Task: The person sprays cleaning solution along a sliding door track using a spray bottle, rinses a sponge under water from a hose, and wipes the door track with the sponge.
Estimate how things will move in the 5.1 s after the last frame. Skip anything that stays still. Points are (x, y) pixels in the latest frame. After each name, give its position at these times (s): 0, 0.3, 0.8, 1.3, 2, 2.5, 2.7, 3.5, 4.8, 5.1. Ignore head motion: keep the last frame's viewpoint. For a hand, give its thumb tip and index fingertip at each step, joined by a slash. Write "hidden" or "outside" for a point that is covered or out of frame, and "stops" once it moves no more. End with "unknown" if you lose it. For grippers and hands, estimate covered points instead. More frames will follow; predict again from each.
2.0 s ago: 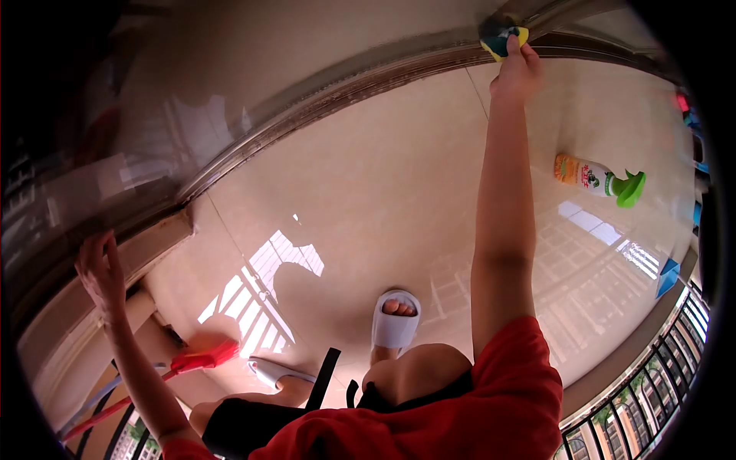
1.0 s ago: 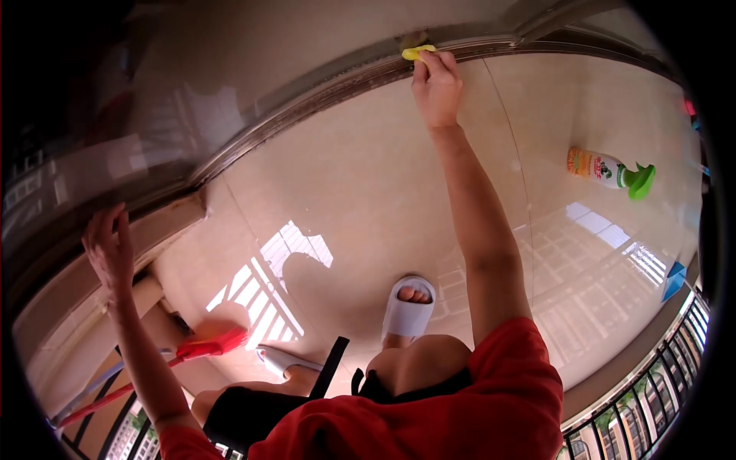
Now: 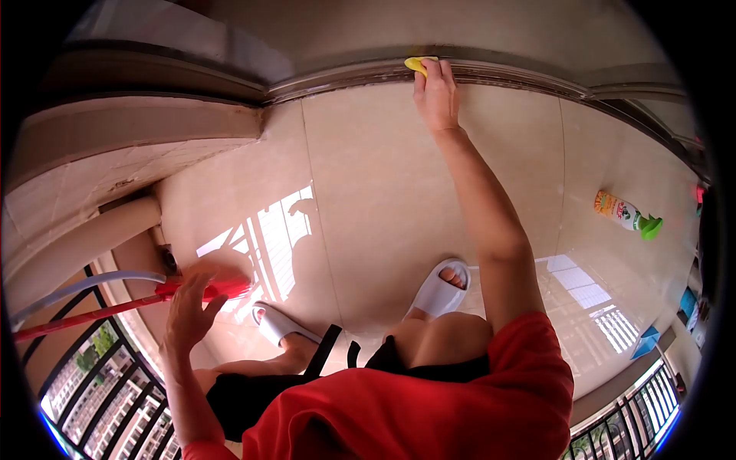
yellow and green sponge: (420, 64) (454, 66) (404, 67) (416, 65) (410, 65) (282, 85) (351, 71) (269, 91) (272, 92) (303, 82)
left hand: (220, 297)/(214, 273) (218, 298)/(212, 272) (217, 316)/(209, 289) (218, 339)/(208, 307) (220, 342)/(210, 311) (227, 328)/(218, 298) (223, 325)/(213, 294) (216, 326)/(205, 297) (214, 326)/(204, 294) (215, 324)/(206, 290)
right hand: (423, 73)/(426, 63) (452, 70)/(454, 63) (415, 72)/(413, 68) (424, 65)/(424, 66) (406, 69)/(411, 67) (294, 89)/(293, 86) (360, 76)/(361, 74) (274, 101)/(273, 92) (281, 101)/(277, 92) (314, 90)/(312, 83)

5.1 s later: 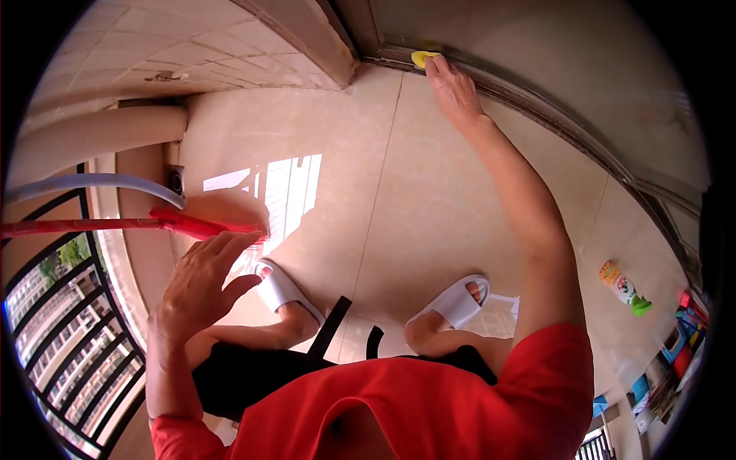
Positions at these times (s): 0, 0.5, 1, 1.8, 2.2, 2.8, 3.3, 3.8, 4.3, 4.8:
yellow and green sponge: (424, 59) (375, 61) (404, 55) (408, 57) (530, 102) (570, 128) (616, 168) (627, 184) (629, 186) (606, 162)
left hand: (253, 280)/(257, 236) (248, 279)/(247, 238) (241, 292)/(240, 249) (262, 287)/(266, 243) (263, 280)/(267, 239) (283, 259)/(286, 224) (314, 238)/(319, 208) (330, 228)/(333, 200) (323, 228)/(326, 199) (321, 231)/(325, 203)
right hand: (432, 71)/(432, 64) (384, 52)/(381, 44) (414, 69)/(413, 59) (420, 73)/(423, 65) (535, 119)/(533, 101) (575, 149)/(572, 127) (611, 172)/(618, 163) (626, 187)/(630, 181) (629, 189)/(635, 184) (608, 164)/(612, 157)

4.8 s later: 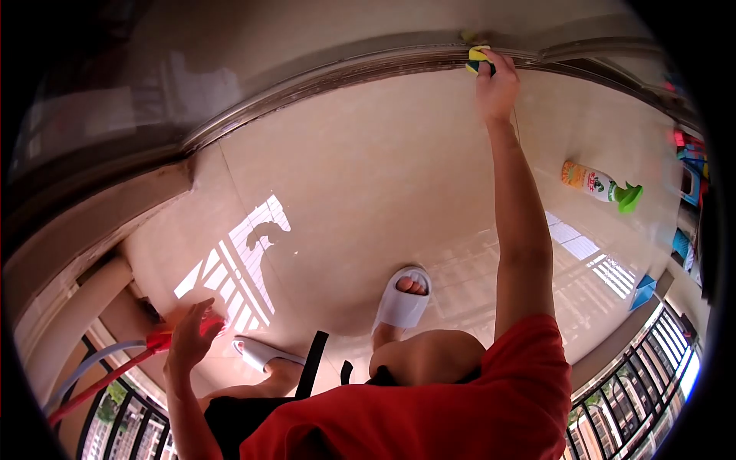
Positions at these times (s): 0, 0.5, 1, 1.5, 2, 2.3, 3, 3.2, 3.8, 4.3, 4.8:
yellow and green sponge: (480, 60) (384, 66) (266, 99) (326, 82) (182, 159) (193, 148) (169, 170) (185, 154) (144, 178) (154, 173) (158, 167)
left hand: (218, 325)/(212, 303) (214, 328)/(206, 305) (202, 346)/(191, 322) (196, 375)/(181, 351) (189, 403)/(176, 380) (191, 406)/(176, 384) (203, 413)/(185, 393) (204, 414)/(186, 394) unknown
right hand: (484, 62)/(483, 50) (393, 64)/(392, 55) (282, 102)/(274, 95) (331, 86)/(332, 73) (185, 170)/(178, 156) (202, 156)/(188, 143) (172, 163)/(168, 154) (194, 160)/(184, 150) (143, 168)/(144, 160) (153, 163)/(153, 157) (162, 164)/(158, 163)

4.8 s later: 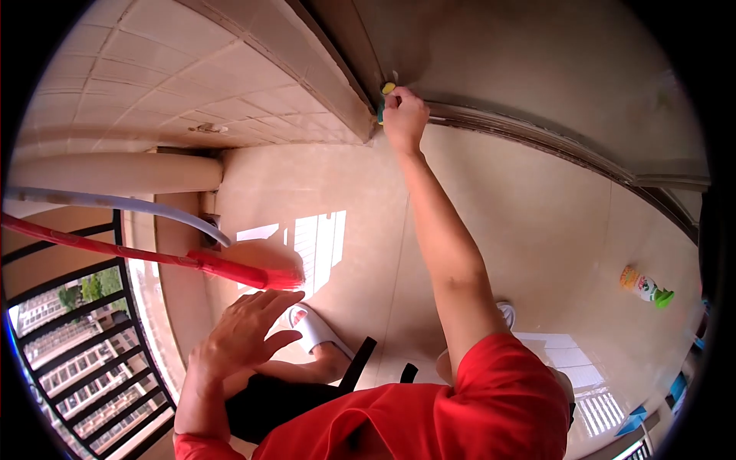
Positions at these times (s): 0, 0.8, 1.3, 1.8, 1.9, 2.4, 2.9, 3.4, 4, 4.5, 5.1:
yellow and green sponge: (386, 99) (417, 105) (504, 136) (434, 116) (496, 128) (467, 121) (422, 112) (438, 110) (514, 125) (541, 133) (583, 151)
left hand: (296, 336)/(298, 296) (292, 332)/(294, 290) (292, 328)/(296, 290) (307, 321)/(310, 280) (300, 322)/(307, 282) (306, 325)/(312, 285) (307, 324)/(313, 281) (303, 322)/(310, 278) (327, 318)/(333, 279) (369, 300)/(374, 263) (395, 272)/(396, 244)
right hand: (393, 99)/(389, 96) (419, 117)/(416, 108) (509, 135)/(510, 128) (445, 111)/(447, 109) (503, 127)/(506, 127) (461, 114)/(465, 113) (414, 110)/(423, 106) (415, 113)/(449, 107) (487, 124)/(511, 118) (517, 135)/(543, 135) (566, 158)/(588, 152)

